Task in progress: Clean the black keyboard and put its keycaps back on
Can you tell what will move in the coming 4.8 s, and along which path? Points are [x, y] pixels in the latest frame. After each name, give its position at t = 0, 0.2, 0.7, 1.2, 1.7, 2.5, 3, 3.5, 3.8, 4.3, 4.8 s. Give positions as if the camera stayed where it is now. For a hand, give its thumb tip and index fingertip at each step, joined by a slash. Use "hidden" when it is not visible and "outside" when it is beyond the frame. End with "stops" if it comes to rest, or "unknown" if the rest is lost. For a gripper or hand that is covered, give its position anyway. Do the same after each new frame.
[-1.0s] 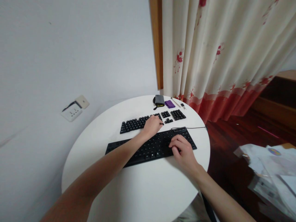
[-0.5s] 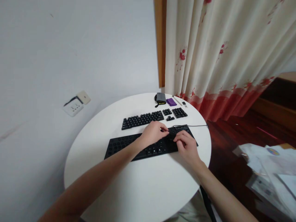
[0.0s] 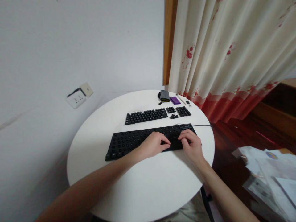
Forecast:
black arrow keycap: [171, 118] [171, 118] [171, 118] [171, 118] [171, 118] [171, 118] [171, 118] [171, 118] [171, 118] [169, 127] [174, 142]
black arrow keycap: [174, 117] [174, 117] [174, 117] [174, 117] [174, 117] [174, 117] [174, 117] [174, 117] [173, 117] [174, 117] [181, 127]
left hand: [169, 146]/[172, 146] [170, 147]/[172, 146] [170, 149]/[170, 146] [169, 149]/[170, 143] [170, 150]/[169, 149] [168, 147]/[167, 150] [165, 125]/[165, 122] [171, 118]/[171, 118] [171, 118]/[170, 119] [169, 128]/[169, 128] [175, 143]/[175, 144]
right hand: [184, 138]/[179, 141] [183, 138]/[179, 141] [177, 143]/[171, 146] [176, 145]/[170, 149] [176, 146]/[170, 149] [176, 145]/[170, 149] [181, 125]/[177, 124] [175, 117]/[174, 117] [175, 118]/[173, 118] [175, 118]/[174, 120] [183, 129]/[180, 128]

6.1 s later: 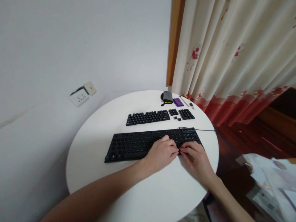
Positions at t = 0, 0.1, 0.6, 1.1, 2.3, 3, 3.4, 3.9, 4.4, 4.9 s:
black arrow keycap: [176, 118] [176, 118] [176, 118] [176, 118] [176, 118] [176, 118] [176, 118] [177, 117] [182, 134] [181, 143]
black arrow keycap: [179, 120] [179, 120] [179, 120] [179, 120] [179, 120] [179, 120] [179, 120] [179, 119] [189, 132] [188, 144]
left hand: [179, 152]/[179, 154] [179, 152]/[178, 154] [179, 152]/[178, 154] [179, 152]/[178, 154] [178, 150]/[177, 152] [176, 143]/[177, 142] [175, 116]/[175, 116] [176, 117]/[175, 118] [182, 135]/[182, 135] [181, 144]/[182, 145]
right hand: [183, 152]/[180, 152] [183, 152]/[179, 151] [183, 152]/[179, 151] [183, 152]/[180, 152] [184, 153]/[180, 150] [188, 153]/[181, 150] [191, 130]/[187, 127] [179, 119]/[179, 119] [191, 133]/[189, 131] [189, 145]/[188, 143]

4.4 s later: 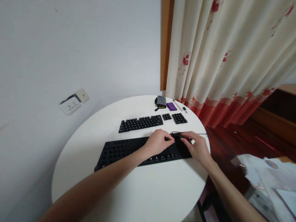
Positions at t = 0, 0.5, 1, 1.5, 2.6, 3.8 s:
black arrow keycap: [174, 140] [173, 149] [173, 152] stops
black arrow keycap: [181, 137] [180, 149] [178, 154] stops
left hand: [174, 140]/[174, 141] [173, 150]/[175, 151] [174, 152]/[174, 153] [174, 153]/[173, 154] [171, 157]/[174, 154] [170, 156]/[174, 154]
right hand: [182, 138]/[181, 136] [182, 151]/[181, 148] [179, 156]/[177, 154] [180, 157]/[177, 157] [179, 156]/[175, 158] [180, 158]/[178, 162]

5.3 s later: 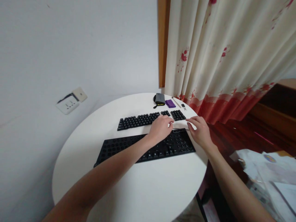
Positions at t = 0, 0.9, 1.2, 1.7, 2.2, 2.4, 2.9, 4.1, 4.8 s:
wide black keycap: [178, 120] [178, 121] [181, 130] [182, 147] [183, 148] [183, 150] [183, 151] hidden hidden
small black keycap: [182, 119] [182, 120] [184, 119] [191, 135] [193, 137] [193, 137] [189, 147] [187, 149] [187, 151]
left hand: [171, 123]/[174, 123] [176, 122]/[176, 121] [181, 131]/[182, 129] [183, 149]/[184, 148] [183, 150]/[184, 148] [183, 151]/[185, 150] stops
right hand: [189, 123]/[185, 120] [182, 121]/[181, 122] [186, 120]/[183, 120] [193, 137]/[192, 134] [195, 138]/[195, 136] [195, 139]/[195, 136] [192, 150]/[190, 148] [197, 153]/[187, 149] [197, 136]/[194, 133]

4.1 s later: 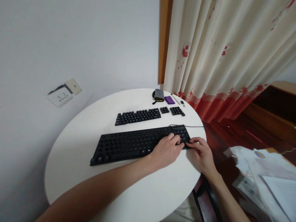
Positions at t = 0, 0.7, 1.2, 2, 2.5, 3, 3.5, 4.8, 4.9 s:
long black keycap: [183, 114] [183, 114] [184, 113] [192, 142] stops
left hand: [181, 149]/[183, 146] [182, 149]/[183, 146] [181, 149]/[180, 149] [181, 149]/[183, 147] [181, 149]/[183, 147] [181, 149]/[183, 146] [181, 149]/[183, 147] [145, 120]/[148, 122] [134, 122]/[136, 123]
right hand: [196, 149]/[186, 145] [197, 132]/[194, 129] [183, 115]/[184, 114] [194, 143]/[192, 141] [192, 144]/[191, 141] [192, 146]/[190, 142] [196, 148]/[191, 141] stops

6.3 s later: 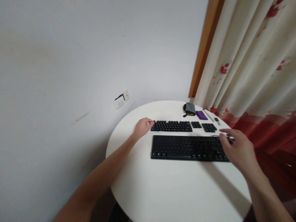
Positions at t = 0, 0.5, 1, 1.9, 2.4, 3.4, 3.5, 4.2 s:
wide black shift keycap: [153, 129] [153, 129] [154, 131] [152, 133] [158, 139] [157, 150] stops
black letter keycap: [157, 129] [157, 129] [158, 130] [157, 130] [167, 137] [165, 141] [165, 142] [164, 146]
left hand: [153, 123]/[153, 123] [153, 128]/[154, 127] [154, 131]/[154, 130] [151, 133]/[152, 133] [158, 141]/[158, 141] [157, 149]/[156, 153] [157, 148]/[156, 150] [157, 152]/[155, 148]
right hand: [222, 134]/[219, 131] [167, 124]/[165, 125] [159, 131]/[159, 131] [157, 129]/[158, 130] [168, 138]/[168, 138] [167, 143]/[166, 144] [166, 143]/[166, 144] [165, 148]/[164, 148]

